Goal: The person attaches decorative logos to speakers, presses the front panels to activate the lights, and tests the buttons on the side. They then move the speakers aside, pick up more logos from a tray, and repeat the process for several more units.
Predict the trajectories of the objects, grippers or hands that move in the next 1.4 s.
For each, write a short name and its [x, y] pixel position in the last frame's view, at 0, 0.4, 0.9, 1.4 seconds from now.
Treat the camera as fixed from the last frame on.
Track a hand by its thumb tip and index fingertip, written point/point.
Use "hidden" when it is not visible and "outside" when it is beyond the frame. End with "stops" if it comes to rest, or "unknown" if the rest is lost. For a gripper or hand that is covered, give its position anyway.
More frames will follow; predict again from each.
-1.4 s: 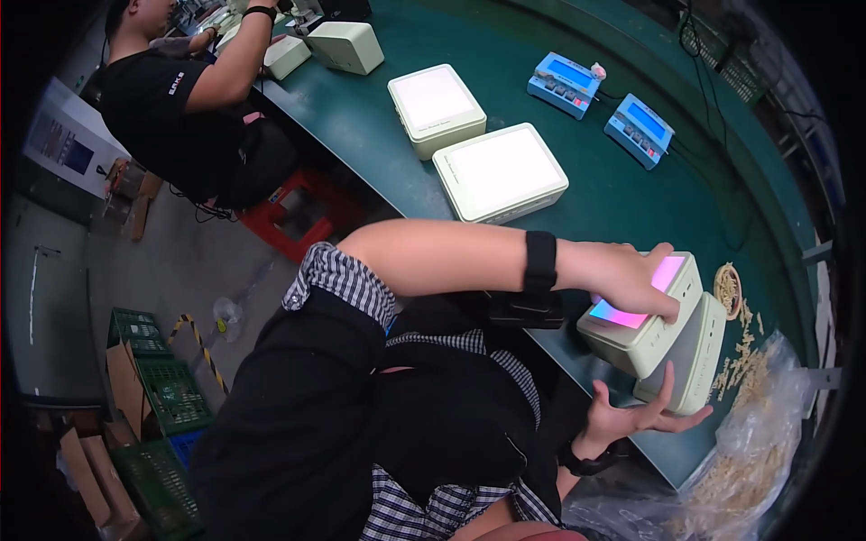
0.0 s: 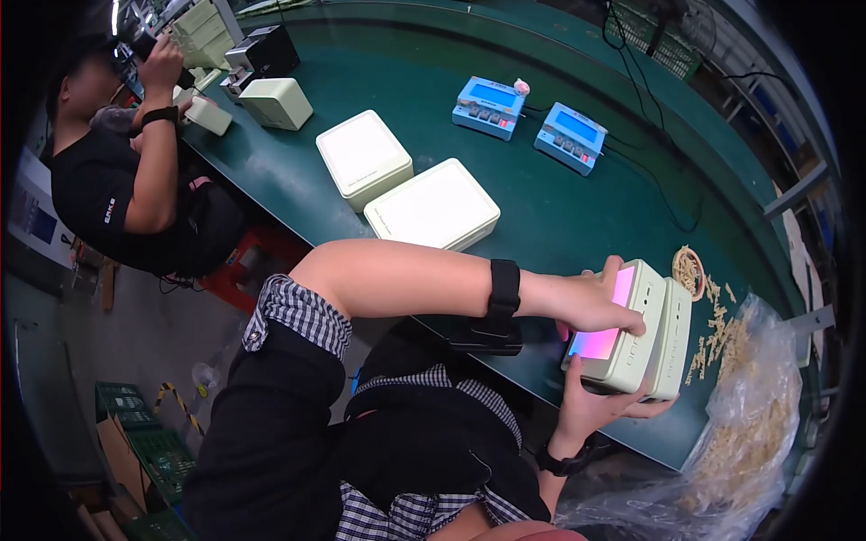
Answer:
left hand: [639, 330]/[613, 272] [644, 332]/[613, 271] [641, 329]/[604, 267] [422, 245]/[431, 167]

